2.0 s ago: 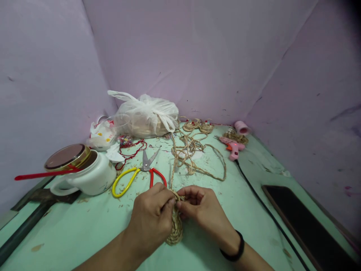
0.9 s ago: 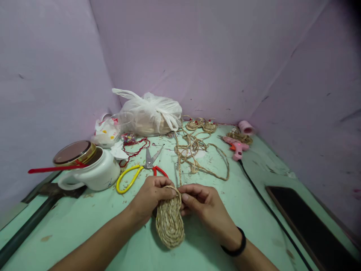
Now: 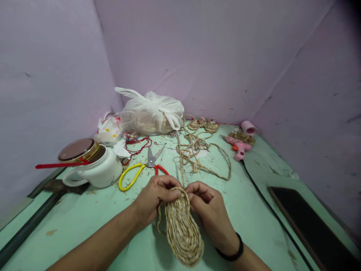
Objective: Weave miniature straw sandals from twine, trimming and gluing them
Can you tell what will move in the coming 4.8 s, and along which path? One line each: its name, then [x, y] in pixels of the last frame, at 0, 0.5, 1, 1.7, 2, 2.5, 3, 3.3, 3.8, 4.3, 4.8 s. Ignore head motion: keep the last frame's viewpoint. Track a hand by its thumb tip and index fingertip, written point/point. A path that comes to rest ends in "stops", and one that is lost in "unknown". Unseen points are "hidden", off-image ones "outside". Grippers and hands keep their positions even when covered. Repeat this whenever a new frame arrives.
plain woven straw sandal: [183, 227] [179, 218] [172, 222] [174, 213] [177, 208] [178, 213] [178, 216] [177, 216] [180, 208] [182, 206] [183, 197]
left hand: [182, 195]/[181, 192] [185, 203]/[182, 197] [179, 210]/[179, 203] [178, 199]/[177, 193] [180, 200]/[178, 195] [181, 205]/[180, 199] [181, 207]/[181, 200] [179, 204]/[180, 197] [185, 192]/[180, 189] [174, 185]/[178, 187] [175, 180]/[173, 176]
right hand: [186, 196]/[185, 196] [185, 194]/[184, 199] [184, 200]/[183, 204] [194, 190]/[193, 191] [183, 193]/[182, 197] [185, 198]/[189, 202] [186, 201]/[187, 203] [200, 192]/[200, 194] [181, 193]/[189, 189] [181, 193]/[184, 177] [184, 186]/[187, 178]

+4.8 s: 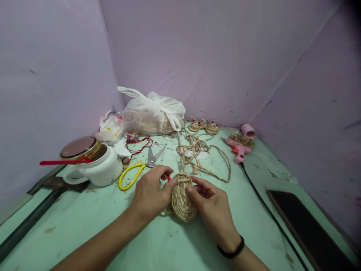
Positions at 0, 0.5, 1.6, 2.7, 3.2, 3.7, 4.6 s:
plain woven straw sandal: [183, 198] [189, 190] [195, 210] [195, 211] [195, 211] [195, 211] [194, 202]
left hand: [175, 181]/[174, 176] [172, 189]/[171, 186] [174, 181]/[167, 189] [171, 176]/[166, 184] [172, 174]/[173, 170] [181, 186]/[177, 197] [183, 182]/[178, 187]
right hand: [185, 187]/[187, 179] [193, 180]/[197, 173] [197, 189]/[194, 183] [191, 178]/[196, 190] [189, 178]/[196, 191] [203, 174]/[198, 178] [193, 189]/[192, 178]

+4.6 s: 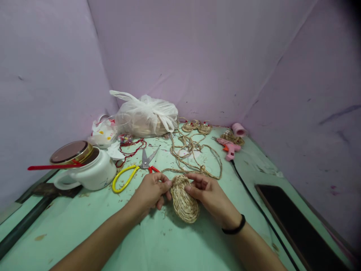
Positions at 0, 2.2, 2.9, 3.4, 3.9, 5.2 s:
plain woven straw sandal: [184, 199] [177, 178] [176, 197] [176, 196] [178, 198] [180, 200]
straw sandal with white beads: [234, 138] hidden [202, 190] [199, 189] [199, 191] [200, 194]
long straw twine: [188, 157] [188, 149] [187, 152] stops
left hand: [175, 181]/[171, 187] [169, 173]/[168, 187] [170, 188]/[170, 195] [173, 182]/[168, 190] [173, 184]/[169, 190] [175, 189]/[171, 193]

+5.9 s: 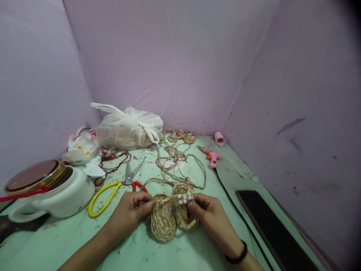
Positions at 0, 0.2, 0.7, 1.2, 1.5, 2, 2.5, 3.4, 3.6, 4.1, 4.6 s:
plain woven straw sandal: [162, 218] [163, 220] [168, 230] [167, 226] [165, 228] [166, 228] [165, 223] [168, 222] [172, 218] [171, 221] [167, 227]
straw sandal with white beads: [184, 206] [183, 191] stops
left hand: [158, 204]/[155, 210] [160, 204]/[155, 211] [164, 206]/[162, 214] [171, 223]/[165, 210] [166, 214]/[167, 205] [167, 213]/[168, 211] [166, 208]/[169, 205] [168, 212]/[168, 187] [158, 203]/[163, 195] [154, 204]/[157, 210] [157, 208]/[156, 216]
right hand: [187, 200]/[185, 208] [202, 191]/[201, 184] [178, 212]/[168, 199] [175, 210]/[167, 206] [173, 212]/[166, 210] [175, 211]/[169, 214] [176, 210]/[169, 203] [171, 210]/[166, 203] [174, 204]/[174, 194] [173, 206]/[174, 193] [169, 213]/[167, 201]

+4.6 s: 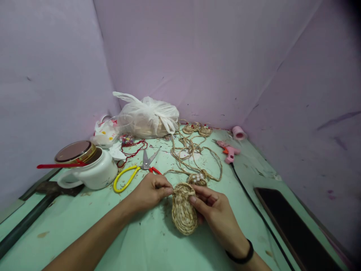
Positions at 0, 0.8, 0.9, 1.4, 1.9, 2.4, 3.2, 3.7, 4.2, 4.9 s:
plain woven straw sandal: [184, 209] [176, 201] [175, 199] [181, 193] stops
straw sandal with white beads: [197, 180] [197, 180] [197, 180] [213, 186] [220, 186] stops
left hand: [174, 191]/[173, 198] [171, 187]/[164, 193] [169, 187]/[163, 194] [175, 180]/[173, 186] [173, 182]/[173, 187] [174, 184]/[174, 187] [172, 182]/[171, 183] [174, 182]/[172, 184] stops
right hand: [187, 197]/[184, 186] [223, 181]/[219, 175] [214, 182]/[213, 176] [220, 176]/[221, 171] [184, 174]/[182, 177] [183, 180]/[182, 184] [187, 179]/[187, 175] [184, 182]/[185, 178] [190, 180]/[187, 177] [186, 183]/[183, 181]

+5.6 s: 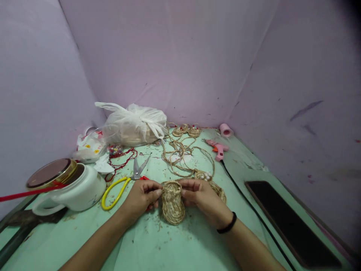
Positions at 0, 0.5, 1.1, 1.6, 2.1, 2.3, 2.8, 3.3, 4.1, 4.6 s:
straw sandal with white beads: [212, 187] [212, 187] [212, 187] [212, 187] [212, 187] [212, 187] [212, 187] [212, 187] [201, 184] [194, 182]
right hand: [176, 192]/[174, 187] [175, 192]/[174, 191] [179, 186]/[179, 192] [179, 186]/[178, 190] [178, 188]/[179, 190] [179, 186]/[180, 190] [178, 186]/[180, 190] [180, 179]/[175, 191] unknown

